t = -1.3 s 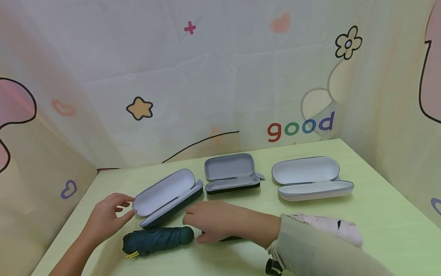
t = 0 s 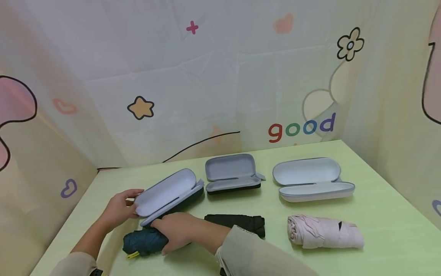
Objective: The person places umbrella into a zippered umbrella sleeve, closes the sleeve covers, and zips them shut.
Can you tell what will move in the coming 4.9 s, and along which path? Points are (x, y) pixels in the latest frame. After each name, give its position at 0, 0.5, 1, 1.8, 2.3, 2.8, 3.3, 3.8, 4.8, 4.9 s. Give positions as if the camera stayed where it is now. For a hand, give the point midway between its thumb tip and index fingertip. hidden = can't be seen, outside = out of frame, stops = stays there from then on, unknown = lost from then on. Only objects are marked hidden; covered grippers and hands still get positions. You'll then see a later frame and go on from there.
dark green folded umbrella: (155, 240) (156, 238) (160, 232) (165, 210) (168, 207) (170, 209) (169, 210) (171, 208) hidden hidden
dark green zippered umbrella case: (170, 197) (169, 198) (169, 197) (167, 198) (168, 200) (168, 201) (169, 201) (169, 202) (172, 210) (172, 210)
left hand: (150, 195) (149, 193) (148, 192) (147, 190) (147, 189) (146, 189) (146, 189) (149, 190) (158, 207) (158, 208)
right hand: (165, 234) (167, 230) (170, 225) (180, 202) (180, 197) (181, 200) (180, 202) (187, 183) (195, 192) (196, 193)

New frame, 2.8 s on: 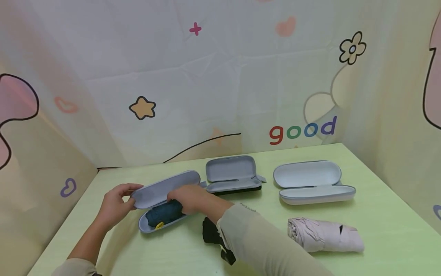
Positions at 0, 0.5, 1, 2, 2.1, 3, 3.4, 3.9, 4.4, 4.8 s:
dark green zippered umbrella case: (169, 202) (169, 201) (169, 202) (172, 211) (172, 211) (171, 215) (175, 217) (173, 211) (165, 209) (160, 199)
left hand: (146, 189) (147, 189) (150, 190) (158, 207) (158, 209) (161, 208) (166, 217) (164, 207) (154, 199) (148, 184)
right hand: (181, 201) (181, 202) (187, 183) (195, 193) (196, 194) (198, 198) (202, 197) (196, 197) (190, 192) (182, 196)

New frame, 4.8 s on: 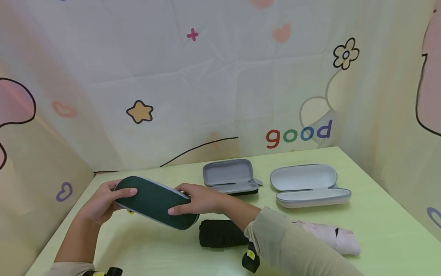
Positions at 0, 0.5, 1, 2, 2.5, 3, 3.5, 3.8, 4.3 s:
dark green zippered umbrella case: (156, 202) (164, 199) (167, 189) (167, 195) (170, 198) (172, 199) (173, 203) (177, 207) (178, 207)
left hand: (144, 187) (148, 173) (167, 183) (167, 188) (173, 193) (173, 192) (175, 195) (179, 198) (178, 202)
right hand: (178, 198) (176, 202) (179, 192) (188, 197) (193, 197) (195, 197) (199, 191) (205, 185) (213, 177)

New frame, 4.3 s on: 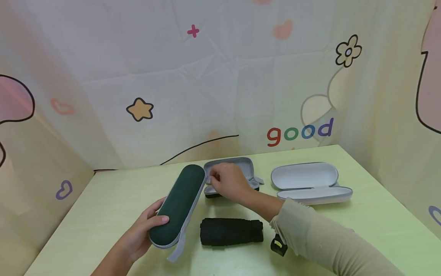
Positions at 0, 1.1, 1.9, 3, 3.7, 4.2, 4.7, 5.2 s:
dark green zippered umbrella case: (178, 205) (169, 193) (171, 201) (171, 204) (171, 189) (171, 191) (179, 197) (185, 203)
left hand: (178, 201) (149, 190) (151, 196) (152, 186) (164, 184) (168, 183) (176, 187) (179, 191)
right hand: (214, 175) (218, 183) (221, 180) (205, 197) (204, 196) (202, 201) (204, 194) (205, 189)

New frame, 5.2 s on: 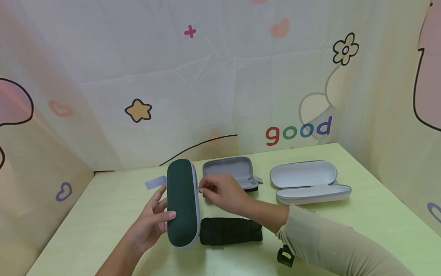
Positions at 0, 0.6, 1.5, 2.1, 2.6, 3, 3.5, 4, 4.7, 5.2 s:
dark green zippered umbrella case: (183, 203) (183, 213) (180, 210) (179, 195) (176, 197) (178, 204) (183, 213) (181, 210) (166, 204) (154, 207)
right hand: (204, 188) (210, 181) (217, 174) (223, 175) (222, 177) (221, 179) (218, 189) (221, 186) (235, 192) (246, 191)

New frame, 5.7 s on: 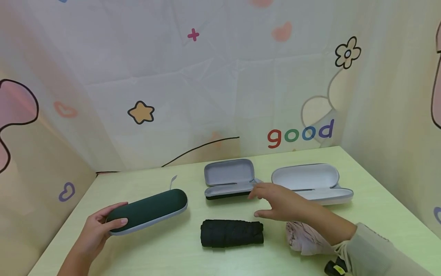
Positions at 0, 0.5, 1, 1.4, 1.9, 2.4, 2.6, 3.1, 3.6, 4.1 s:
left hand: (137, 204) (138, 206) (137, 207) (143, 199) (165, 196) (185, 189) (191, 186) (203, 177) (209, 169) (210, 166)
right hand: (252, 203) (252, 205) (252, 209) (250, 213) (243, 222) (235, 223) (232, 225) (227, 227) (228, 230) (231, 229)

